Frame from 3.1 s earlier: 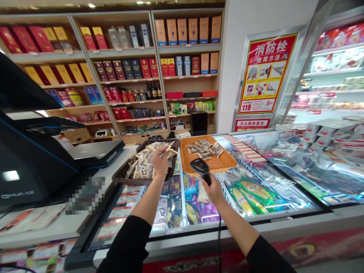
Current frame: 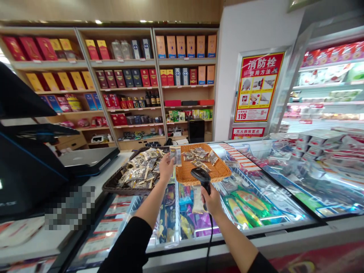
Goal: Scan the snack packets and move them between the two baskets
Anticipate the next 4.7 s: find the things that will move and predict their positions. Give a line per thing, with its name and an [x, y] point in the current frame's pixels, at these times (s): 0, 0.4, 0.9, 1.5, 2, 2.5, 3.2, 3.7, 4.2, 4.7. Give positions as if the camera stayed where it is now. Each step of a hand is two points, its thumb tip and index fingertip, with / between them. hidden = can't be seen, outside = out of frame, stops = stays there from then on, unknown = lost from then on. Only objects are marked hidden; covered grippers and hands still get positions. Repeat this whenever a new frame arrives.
black handheld barcode scanner: [202, 177] [209, 175] [220, 173] [208, 174] [207, 174] [206, 175] [217, 173] [217, 172] [201, 175] [197, 179]
small clear snack packet: [175, 155] [163, 159] hidden hidden hidden hidden hidden hidden hidden hidden
small clear snack packet: hidden hidden [201, 166] [191, 158] [191, 158] [185, 152] hidden hidden hidden hidden
small clear snack packet: hidden hidden hidden hidden hidden hidden hidden [200, 161] [180, 164] [183, 166]
left hand: [173, 159]/[172, 155] [164, 165]/[165, 159] [203, 176]/[202, 169] [191, 163]/[190, 163] [192, 165]/[192, 163] [184, 157]/[184, 153] [188, 164]/[194, 161] [200, 168]/[200, 167] [178, 160]/[178, 158] [181, 171]/[181, 161]
right hand: [201, 186]/[202, 189] [208, 181]/[209, 186] [217, 176]/[217, 182] [206, 182]/[206, 185] [206, 183]/[206, 185] [206, 184]/[205, 186] [213, 179]/[214, 184] [214, 178]/[214, 181] [202, 185]/[202, 186] [197, 190]/[197, 188]

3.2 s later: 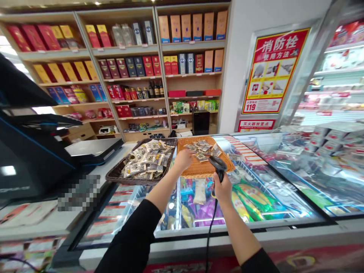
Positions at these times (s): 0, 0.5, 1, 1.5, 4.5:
black handheld barcode scanner: [218, 166] [218, 165] [202, 168] [197, 172] [228, 164]
small clear snack packet: hidden [202, 154] [181, 156] [183, 159] hidden
left hand: [189, 157]/[195, 154] [202, 160]/[202, 160] [179, 153]/[179, 150] [182, 163]/[182, 154] [208, 145]/[208, 146]
right hand: [214, 173]/[214, 177] [215, 171]/[215, 174] [202, 178]/[202, 179] [197, 182]/[197, 180] [226, 169]/[226, 173]

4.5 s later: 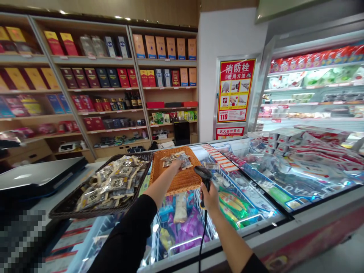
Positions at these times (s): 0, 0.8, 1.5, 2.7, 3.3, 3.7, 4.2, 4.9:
black handheld barcode scanner: [204, 176] [167, 188] [172, 187] [200, 175] [201, 177] [201, 176] [197, 178] [172, 189]
small clear snack packet: [184, 162] [152, 172] [116, 166] hidden hidden hidden hidden hidden
small clear snack packet: hidden hidden hidden hidden hidden [184, 171] [165, 162] [154, 172]
left hand: [185, 158]/[186, 158] [151, 175]/[153, 173] [115, 178]/[121, 165] [180, 166]/[184, 158] [178, 167]/[181, 165] [188, 169]/[182, 171] [165, 166]/[161, 168] [155, 177]/[150, 179]
right hand: [202, 182]/[202, 186] [166, 200]/[168, 198] [170, 197]/[172, 200] [198, 179]/[198, 186] [200, 181]/[200, 188] [199, 181]/[200, 187] [195, 185]/[196, 189] [172, 202]/[174, 200]

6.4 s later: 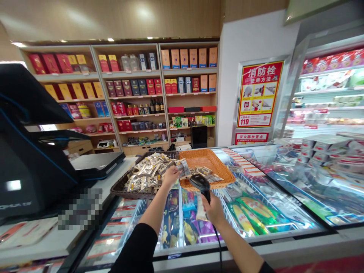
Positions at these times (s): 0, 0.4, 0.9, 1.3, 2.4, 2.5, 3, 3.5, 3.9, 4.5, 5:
black handheld barcode scanner: [201, 184] [202, 185] [217, 179] [230, 181] [198, 182] [197, 182] [198, 182] [199, 183] [217, 179] [212, 178] [205, 182]
small clear snack packet: [183, 168] [164, 156] hidden hidden hidden hidden hidden hidden hidden hidden hidden
small clear snack packet: hidden hidden hidden [205, 171] [182, 164] [183, 165] [183, 165] hidden hidden hidden hidden
left hand: [183, 171]/[178, 174] [162, 165]/[163, 163] [153, 172]/[160, 166] [209, 174]/[208, 177] [184, 170]/[182, 166] [184, 171]/[183, 166] [184, 170]/[183, 166] [132, 183]/[137, 175] [173, 172]/[180, 167] [191, 169]/[192, 170] [187, 168]/[189, 167]
right hand: [202, 195]/[201, 197] [202, 195]/[203, 198] [215, 187]/[216, 193] [229, 186]/[229, 194] [198, 193]/[198, 194] [198, 193]/[198, 195] [198, 193]/[199, 196] [199, 194]/[201, 199] [214, 185]/[215, 191] [210, 186]/[210, 191] [204, 190]/[205, 193]

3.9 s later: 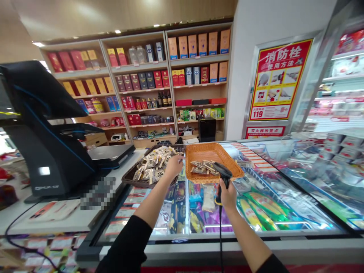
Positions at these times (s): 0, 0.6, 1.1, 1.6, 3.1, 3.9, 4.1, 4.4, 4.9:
black handheld barcode scanner: [223, 173] [218, 172] [210, 175] [209, 175] [216, 173] [209, 175] [209, 176] [211, 175] [227, 171]
small clear snack packet: hidden [199, 159] [195, 157] [195, 158] [197, 160] [196, 157] [186, 151] [156, 155] hidden
left hand: [179, 164]/[186, 160] [197, 161]/[198, 163] [193, 161]/[195, 160] [194, 161]/[195, 161] [193, 161]/[195, 162] [191, 160]/[194, 159] [178, 159]/[181, 152] [161, 163]/[163, 157] [209, 173]/[215, 166]
right hand: [219, 178]/[220, 184] [216, 179]/[216, 183] [210, 183]/[210, 186] [209, 183]/[210, 187] [214, 179]/[214, 184] [209, 184]/[209, 185] [209, 184]/[210, 187] [210, 183]/[212, 187] [224, 176]/[225, 181]

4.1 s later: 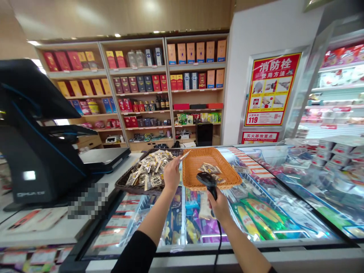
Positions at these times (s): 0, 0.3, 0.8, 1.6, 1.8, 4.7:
black handheld barcode scanner: [208, 181] [209, 181] [226, 177] [216, 177] [216, 177] [224, 178]
small clear snack packet: [184, 155] [153, 160] hidden hidden hidden hidden
small clear snack packet: hidden hidden [210, 175] [199, 160] [199, 160] hidden
left hand: [176, 164]/[179, 157] [158, 167]/[160, 162] [207, 178]/[213, 172] [198, 163]/[199, 162] [197, 163]/[198, 161] unknown
right hand: [207, 191]/[208, 194] [209, 190]/[210, 193] [223, 182]/[223, 187] [216, 186]/[216, 186] [215, 186]/[215, 186] [223, 188]/[223, 192]

